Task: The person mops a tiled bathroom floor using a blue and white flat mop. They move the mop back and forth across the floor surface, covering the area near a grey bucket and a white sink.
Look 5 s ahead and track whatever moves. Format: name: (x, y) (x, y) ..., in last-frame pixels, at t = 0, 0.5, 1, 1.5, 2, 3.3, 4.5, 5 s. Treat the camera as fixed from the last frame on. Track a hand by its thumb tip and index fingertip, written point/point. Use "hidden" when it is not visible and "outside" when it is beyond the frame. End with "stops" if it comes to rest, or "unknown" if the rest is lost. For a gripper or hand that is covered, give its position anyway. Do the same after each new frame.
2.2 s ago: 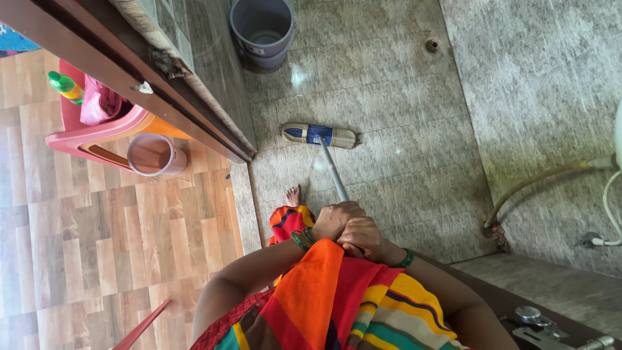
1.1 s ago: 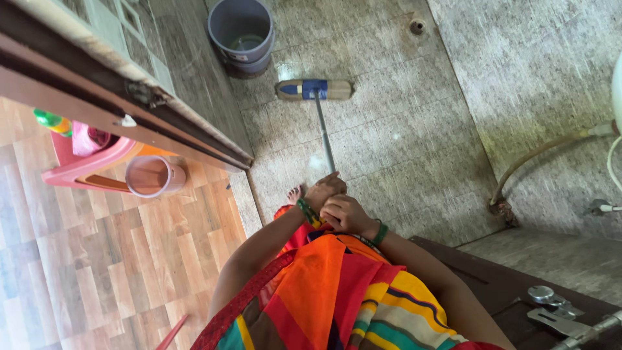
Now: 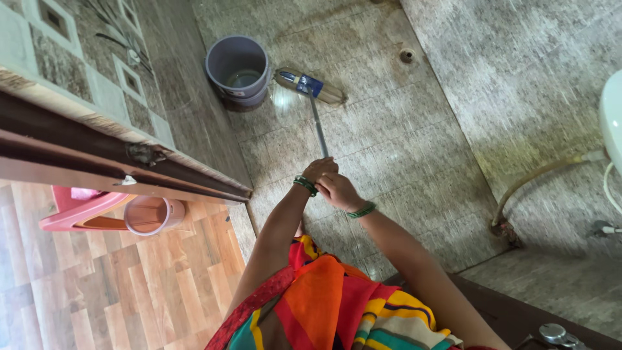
flat mop with blue head and grey pole: (310, 88) (310, 147) (326, 172) (338, 85) (339, 122) (336, 96) (312, 87) (311, 114)
left hand: (342, 176)/(339, 174) (354, 242)/(357, 230) (361, 258)/(366, 248) (351, 170)/(353, 167) (355, 214)/(357, 212) (346, 198)/(346, 196) (336, 164)/(331, 166) (350, 206)/(350, 202)
right hand: (316, 186)/(321, 184) (339, 258)/(341, 253) (345, 282)/(349, 281) (327, 174)/(331, 174) (338, 222)/(342, 226) (323, 205)/(328, 206) (317, 177)/(321, 174) (337, 219)/(339, 221)

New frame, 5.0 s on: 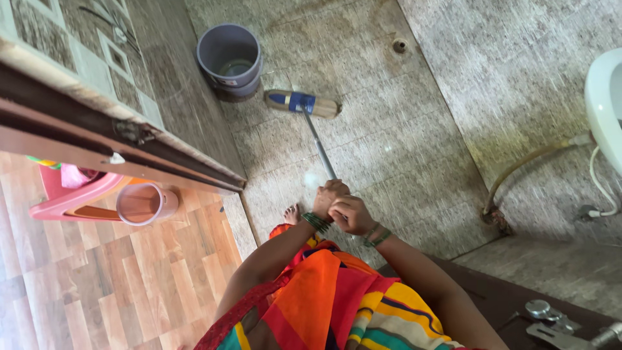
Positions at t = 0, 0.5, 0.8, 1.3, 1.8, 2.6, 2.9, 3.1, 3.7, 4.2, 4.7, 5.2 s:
flat mop with blue head and grey pole: (303, 105) (307, 170) (297, 128) (289, 82) (298, 160) (298, 67) (301, 84) (303, 128) (305, 134) (303, 59) (316, 105) (336, 160)
left hand: (346, 199)/(345, 194) (367, 256)/(362, 247) (347, 202)/(345, 204) (317, 176)/(321, 167) (349, 247)/(351, 231) (319, 156)/(325, 136) (328, 189)/(335, 175) (338, 236)/(343, 221) (334, 226)/(340, 208) (317, 150)/(325, 135) (325, 205)/(334, 189) (348, 247)/(355, 233)
right hand: (331, 211)/(333, 213) (355, 269)/(354, 264) (324, 212)/(325, 213) (306, 192)/(310, 179) (336, 265)/(342, 254) (310, 164)/(313, 154) (318, 202)/(322, 189) (333, 250)/(337, 240) (328, 230)/(334, 228) (305, 161)/(310, 155) (315, 209)/(320, 207) (337, 257)/(344, 254)

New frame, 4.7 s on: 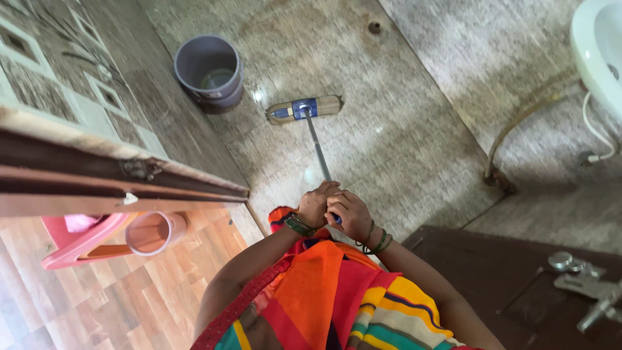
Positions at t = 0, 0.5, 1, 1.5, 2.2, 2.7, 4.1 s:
flat mop with blue head and grey pole: (306, 111) (338, 162) (330, 85) (344, 75) (334, 191) (377, 94) (409, 219)
left hand: (334, 207)/(340, 189) (365, 244)/(370, 228) (338, 170)/(344, 156) (340, 175)/(343, 167) (339, 276)/(350, 264) (361, 179)/(368, 168) (364, 288)/(374, 275)
right hand: (327, 214)/(331, 211) (361, 259)/(366, 254) (326, 176)/(331, 172) (324, 188)/(330, 184) (326, 297)/(334, 297) (346, 187)/(353, 188) (348, 290)/(356, 295)

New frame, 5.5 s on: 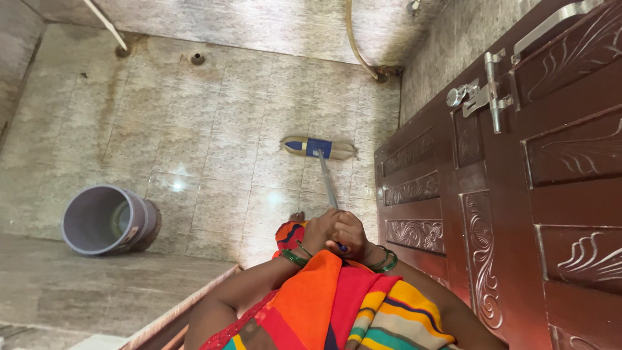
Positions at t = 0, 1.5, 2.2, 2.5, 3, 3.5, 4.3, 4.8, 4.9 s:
flat mop with blue head and grey pole: (319, 150) (319, 140) (323, 63) (321, 83) (316, 127) (320, 71) (315, 127) (315, 88) (315, 76)
left hand: (343, 230)/(346, 216) (344, 224)/(349, 209) (331, 153)/(336, 140) (335, 185)/(337, 178) (349, 213)/(354, 203) (331, 153)/(334, 144) (341, 212)/(344, 205) (332, 168)/(338, 157) (327, 159)/(331, 149)
right hand: (325, 242)/(336, 240) (325, 228)/(335, 228) (311, 162)/(318, 157) (318, 194)/(327, 189) (335, 202)/(340, 206) (315, 148)/(320, 146) (323, 211)/(332, 209) (314, 164)/(323, 164) (308, 156)/(315, 154)

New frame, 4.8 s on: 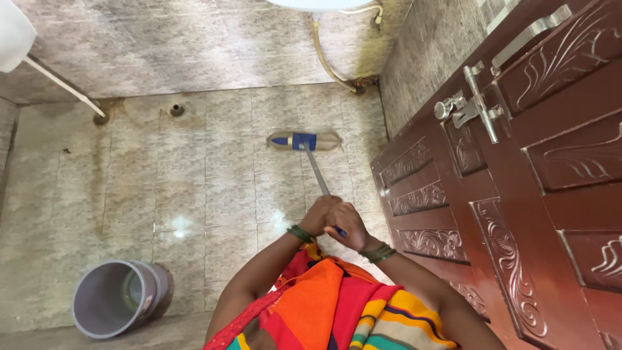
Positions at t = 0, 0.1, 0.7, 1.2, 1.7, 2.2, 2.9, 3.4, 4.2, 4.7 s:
flat mop with blue head and grey pole: (305, 144) (302, 129) (301, 147) (308, 176) (299, 108) (306, 152) (304, 140) (298, 122) (307, 167) (296, 122)
left hand: (340, 219)/(344, 206) (333, 207)/(334, 195) (340, 235)/(342, 224) (352, 254)/(351, 231) (323, 189)/(326, 175) (343, 242)/(344, 233) (348, 220)/(348, 212) (337, 220)/(336, 216) (355, 242)/(356, 233) (326, 217)/(328, 210)
right hand: (323, 229)/(333, 226) (314, 217)/(320, 213) (329, 260)/(332, 242) (342, 269)/(347, 258) (312, 211)/(311, 200) (334, 260)/(337, 250) (335, 228)/(342, 226) (327, 245)/(331, 238) (339, 251)/(344, 246) (313, 237)/(318, 230)

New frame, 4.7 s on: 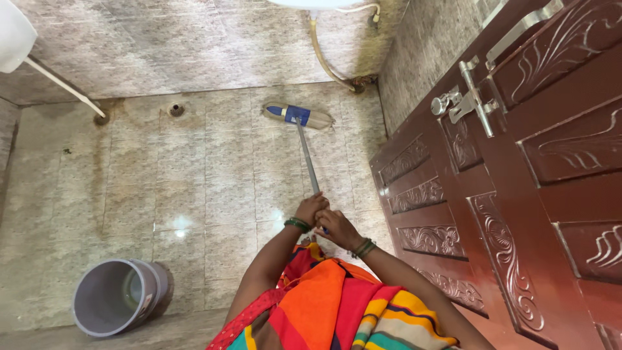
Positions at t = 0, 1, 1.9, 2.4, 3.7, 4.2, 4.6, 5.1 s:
flat mop with blue head and grey pole: (297, 118) (320, 159) (306, 173) (303, 165) (304, 193) (273, 122) (278, 127) (329, 216)
left hand: (328, 213)/(330, 206) (353, 235)/(354, 227) (364, 258)/(358, 251) (355, 241)/(351, 236) (369, 262)/(361, 255) (322, 203)/(317, 198) (331, 223)/(329, 216) (387, 275)/(385, 262)
right hand: (315, 233)/(320, 226) (334, 243)/(342, 244) (352, 268)/(356, 265) (340, 251)/(344, 247) (357, 278)/(361, 269) (309, 218)/(313, 209) (320, 242)/(325, 232) (389, 320)/(391, 308)

